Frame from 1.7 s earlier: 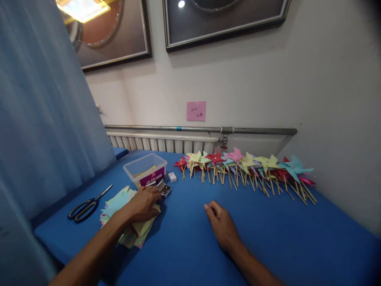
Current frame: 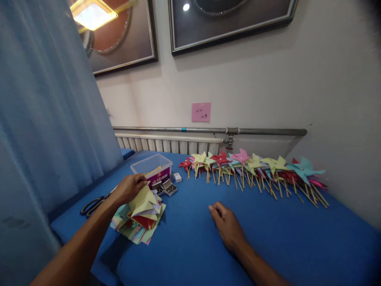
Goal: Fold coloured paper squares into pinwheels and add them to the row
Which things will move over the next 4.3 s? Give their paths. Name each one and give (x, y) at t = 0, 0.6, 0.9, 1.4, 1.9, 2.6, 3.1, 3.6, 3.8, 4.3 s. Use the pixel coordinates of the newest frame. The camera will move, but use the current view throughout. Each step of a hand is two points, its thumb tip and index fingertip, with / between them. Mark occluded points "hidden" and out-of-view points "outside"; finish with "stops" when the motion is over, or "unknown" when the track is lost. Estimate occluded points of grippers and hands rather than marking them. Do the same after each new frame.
pale yellow paper square: (143, 199) (141, 183) (205, 197) (212, 203) (212, 203) (213, 206) stops
left hand: (147, 182)/(146, 185) (150, 174)/(147, 176) (200, 182)/(194, 184) (210, 196)/(207, 199) (213, 199)/(212, 198) (213, 200)/(212, 199) (213, 198)/(212, 200) (215, 198)/(213, 201) (214, 198)/(210, 201) (211, 198)/(207, 201)
right hand: (209, 204)/(215, 216) (209, 204)/(214, 216) (224, 194)/(210, 200) (218, 197)/(214, 195) (218, 197)/(212, 194) (216, 199)/(210, 200) (217, 199)/(211, 199) stops

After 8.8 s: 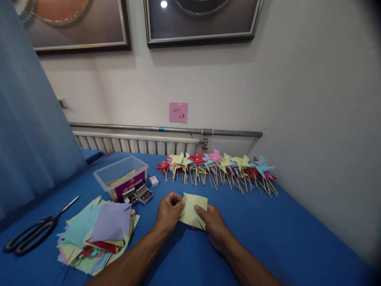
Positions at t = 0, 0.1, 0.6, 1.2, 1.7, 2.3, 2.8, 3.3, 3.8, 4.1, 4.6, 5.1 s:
left hand: (186, 201)/(181, 202) (186, 201)/(181, 202) (187, 201)/(182, 203) (187, 201)/(182, 203) (189, 200)/(182, 203) (188, 200)/(182, 203) (186, 201)/(181, 202) (184, 201)/(181, 202) (184, 206)/(189, 209) (185, 205)/(188, 210) (187, 206)/(187, 211) (188, 205)/(188, 207)

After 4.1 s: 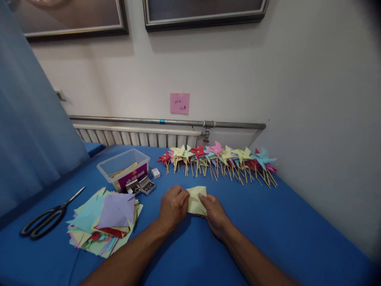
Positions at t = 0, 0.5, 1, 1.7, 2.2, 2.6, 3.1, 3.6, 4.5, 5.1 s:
right hand: (196, 193)/(193, 195) (194, 195)/(192, 195) (194, 195)/(193, 191) (193, 196)/(191, 192) (192, 198)/(190, 193) (191, 198)/(191, 193) (191, 198)/(190, 194) (197, 192)/(197, 195) (210, 186)/(200, 196) (195, 194)/(198, 184)

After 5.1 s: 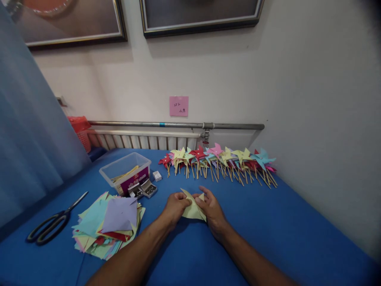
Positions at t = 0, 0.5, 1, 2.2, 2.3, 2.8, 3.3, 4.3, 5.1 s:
right hand: (196, 197)/(199, 186) (194, 200)/(194, 193) (192, 201)/(192, 196) (193, 198)/(192, 197) stops

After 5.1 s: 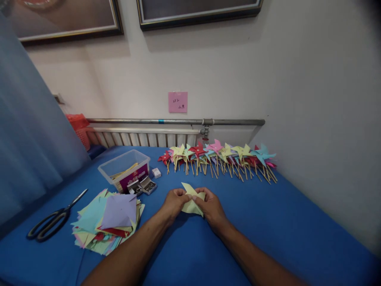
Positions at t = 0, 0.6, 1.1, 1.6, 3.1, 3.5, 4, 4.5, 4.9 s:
left hand: (194, 195)/(188, 198) (193, 194)/(187, 201) (193, 192)/(187, 200) (193, 196)/(186, 198) (186, 191)/(181, 194) (187, 192)/(182, 194) (190, 194)/(186, 197) stops
right hand: (192, 195)/(194, 193) (193, 195)/(196, 194) (193, 195)/(195, 194) (191, 197)/(194, 195) (196, 198)/(190, 195) (195, 199)/(192, 197) (194, 193)/(196, 198) stops

